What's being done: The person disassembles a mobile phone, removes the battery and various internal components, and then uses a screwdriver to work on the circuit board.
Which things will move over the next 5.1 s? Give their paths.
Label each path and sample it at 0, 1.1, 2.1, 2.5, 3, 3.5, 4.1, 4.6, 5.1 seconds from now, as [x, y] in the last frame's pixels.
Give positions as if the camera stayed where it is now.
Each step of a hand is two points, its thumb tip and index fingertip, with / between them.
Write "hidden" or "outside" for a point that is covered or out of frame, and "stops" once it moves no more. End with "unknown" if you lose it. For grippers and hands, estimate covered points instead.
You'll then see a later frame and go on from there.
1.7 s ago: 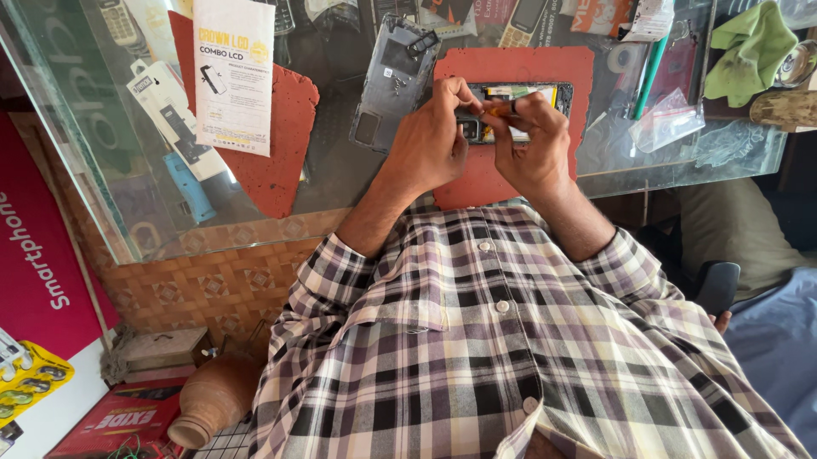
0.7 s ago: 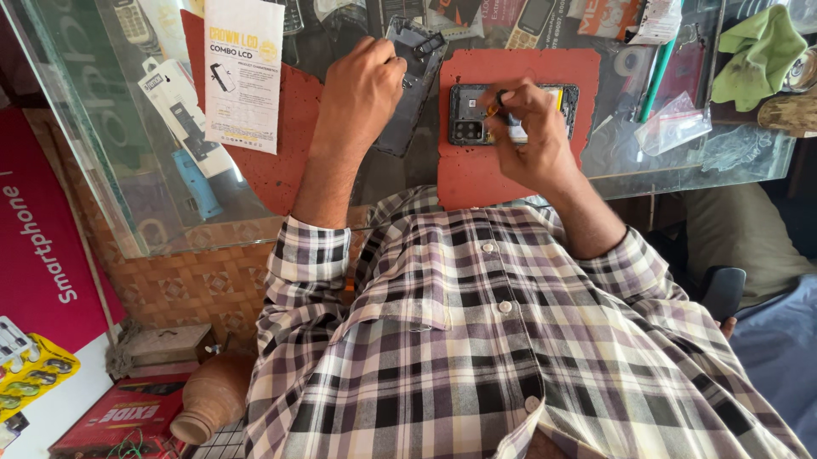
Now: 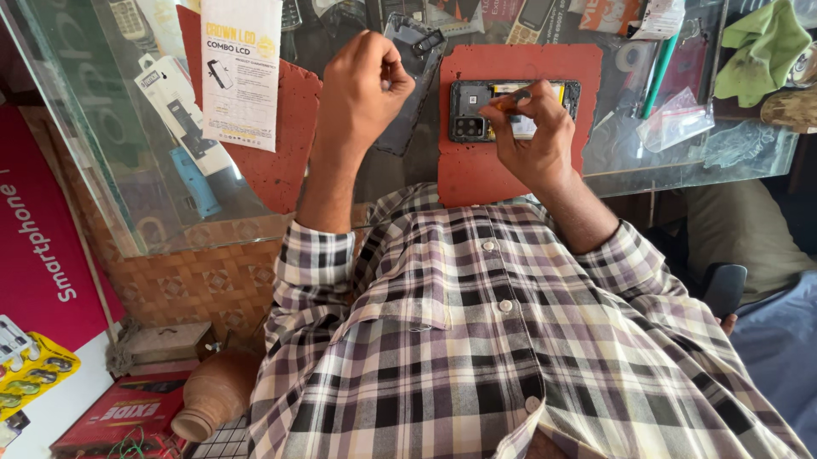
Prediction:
orange-handled screwdriver: [507, 105] [502, 107] [515, 120] [506, 124] [494, 106] [498, 85] [507, 81] [500, 77] [502, 88]
left hand: [396, 66]/[388, 61] [458, 130]/[432, 105] [474, 117]/[448, 91] [469, 121]/[444, 98] [472, 112]/[455, 82] [449, 105]/[468, 73] [403, 74]/[413, 53] [390, 81]/[392, 77] [384, 80]/[384, 77]
right hand: [487, 108]/[519, 98] [491, 111]/[518, 100] [503, 127]/[539, 127] [496, 129]/[533, 128] [493, 110]/[514, 112] [501, 92]/[518, 87] [488, 84]/[518, 64] [484, 87]/[511, 65] [479, 87]/[507, 70]

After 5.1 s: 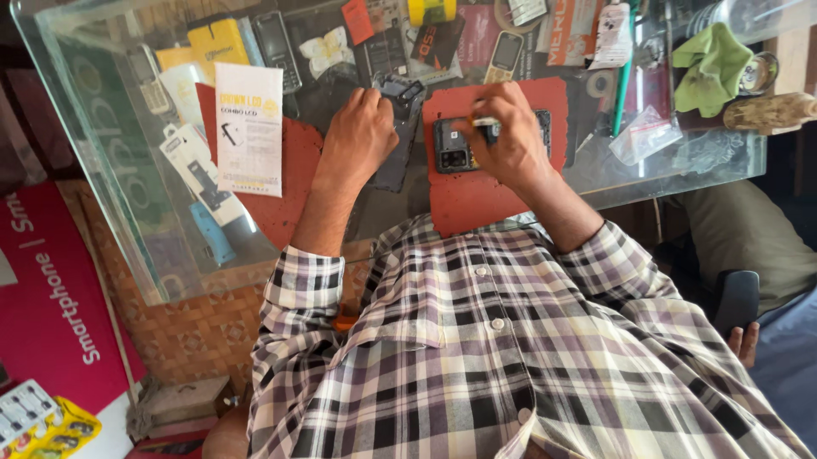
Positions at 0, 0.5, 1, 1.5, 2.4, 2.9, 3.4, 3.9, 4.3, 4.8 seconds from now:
orange-handled screwdriver: [480, 121] [488, 116] [478, 111] [478, 147] [461, 160] [447, 127] [446, 124] [439, 122] [439, 124] [443, 114]
left hand: [378, 123]/[379, 120] [370, 116]/[368, 111] [405, 150]/[392, 133] [440, 163]/[415, 140] [440, 160]/[410, 136] [427, 144]/[413, 111] [425, 146]/[414, 112] [388, 127]/[379, 108] [397, 121]/[392, 122] [396, 112]/[390, 115]
right hand: [461, 122]/[482, 106] [469, 117]/[485, 103] [471, 119]/[485, 103] [463, 153]/[507, 138] [449, 165]/[473, 156] [455, 130]/[458, 119] [448, 131]/[457, 118] [435, 132]/[451, 114] [430, 132]/[443, 116] [432, 128]/[446, 109]

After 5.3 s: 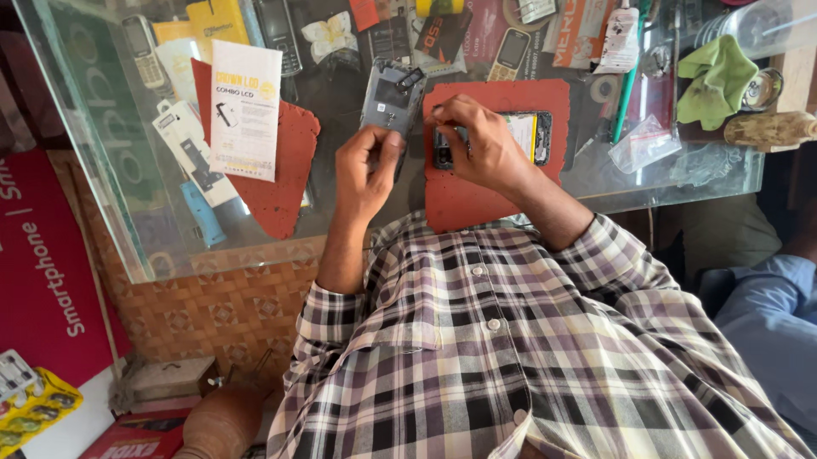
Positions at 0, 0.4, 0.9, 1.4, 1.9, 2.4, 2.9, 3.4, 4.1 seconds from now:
orange-handled screwdriver: [439, 112] [440, 119] [487, 136] [470, 153] [461, 157] [443, 138] [441, 137] [437, 137] [435, 146]
left hand: [395, 135]/[394, 146] [407, 155]/[408, 148] [436, 161]/[430, 153] [444, 160]/[435, 155] [441, 154]/[432, 151] [426, 155]/[426, 141] [418, 152]/[430, 140] [435, 161]/[417, 122] [451, 164]/[430, 114]
right hand: [440, 128]/[444, 113] [435, 124]/[447, 111] [465, 142]/[510, 126] [455, 157]/[492, 149] [449, 160]/[476, 153] [449, 142]/[451, 131] [448, 141]/[448, 129] [433, 147]/[448, 132] [423, 157]/[430, 143]

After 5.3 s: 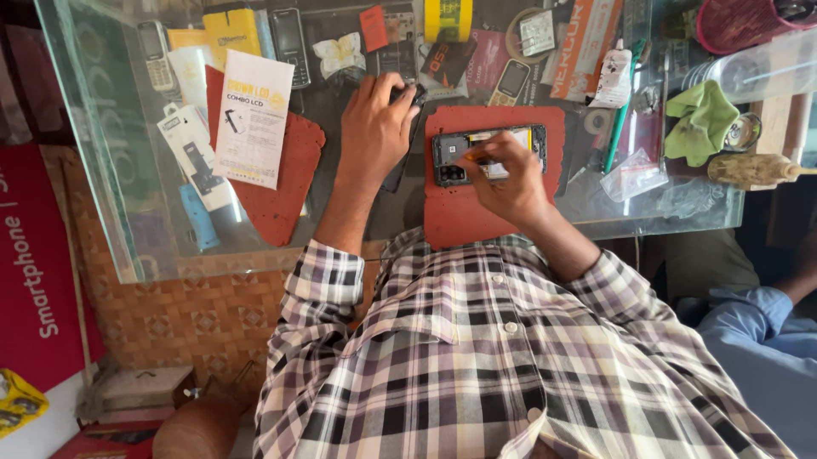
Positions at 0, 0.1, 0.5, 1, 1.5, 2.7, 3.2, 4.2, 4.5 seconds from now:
orange-handled screwdriver: [479, 157] [489, 154] [567, 146] [600, 158] [566, 172] [554, 166] [546, 152] [628, 159] [642, 162]
left hand: [417, 109]/[414, 90] [413, 115]/[410, 101] [401, 85]/[400, 83] [384, 79]/[385, 65] [484, 165]/[470, 136] [522, 183]/[528, 171] [515, 184]/[513, 172] [525, 170]/[530, 165] [534, 176]/[535, 167]
right hand: [465, 164]/[489, 143] [478, 161]/[507, 143] [538, 151]/[590, 142] [571, 161]/[632, 154] [541, 180]/[545, 166] [530, 178]/[542, 173] [547, 173]/[552, 169] [601, 153]/[608, 154] [617, 163]/[630, 158]

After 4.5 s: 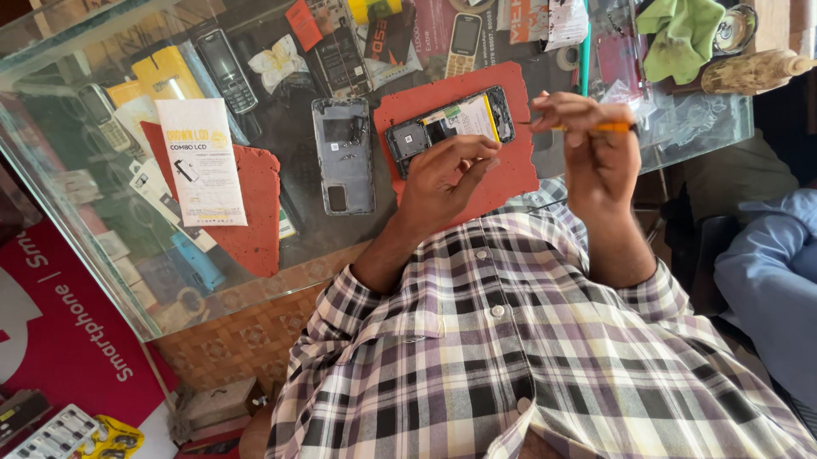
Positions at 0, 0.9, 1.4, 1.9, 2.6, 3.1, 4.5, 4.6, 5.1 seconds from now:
orange-handled screwdriver: [597, 126] [528, 162] [523, 96] [533, 108] [527, 105] [544, 109] [519, 99] stops
left hand: [492, 162]/[489, 153] [491, 152]/[490, 143] [492, 100]/[488, 97] [499, 112]/[489, 104] [498, 107]/[490, 99] [491, 112]/[485, 109] [484, 115]/[480, 94] [477, 114]/[482, 91] [474, 112]/[486, 85]
right hand: [572, 132]/[582, 125] [517, 164]/[555, 165] [521, 100]/[551, 88] [523, 112]/[561, 104] [525, 106]/[554, 103] [526, 114]/[572, 104] [517, 106]/[532, 91] stops

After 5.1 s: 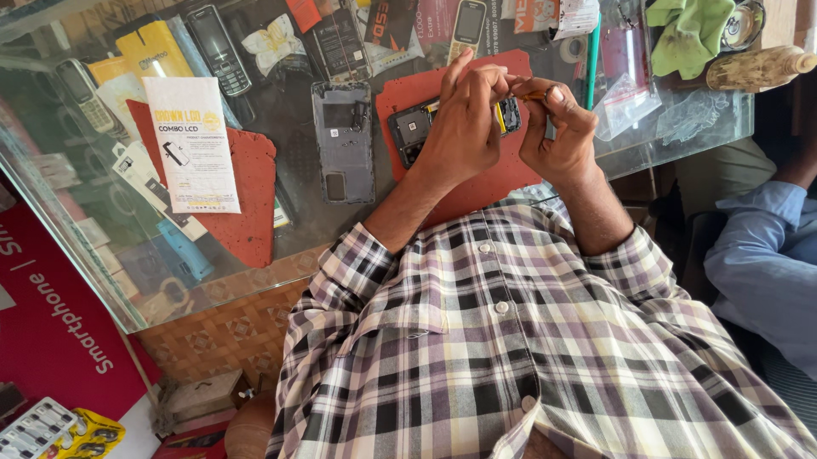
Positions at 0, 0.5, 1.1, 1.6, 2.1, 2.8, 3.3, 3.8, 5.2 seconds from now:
orange-handled screwdriver: [536, 96] [541, 93] [537, 82] [542, 82] [542, 84] [534, 80] [529, 85] [541, 84] [523, 175]
left hand: [486, 107]/[501, 79] [486, 107]/[501, 77] [485, 109]/[495, 80] [518, 143]/[489, 72] [511, 139]/[492, 74] [397, 115]/[391, 100] [349, 153]/[342, 150] [346, 152]/[336, 155] [479, 179]/[449, 158]
right hand: [534, 99]/[553, 91] [535, 95]/[556, 93] [535, 89]/[560, 71] [538, 89]/[563, 71] [521, 85]/[562, 67] [527, 89]/[558, 69] [512, 95]/[547, 73] [529, 87]/[559, 71] [517, 181]/[517, 170]

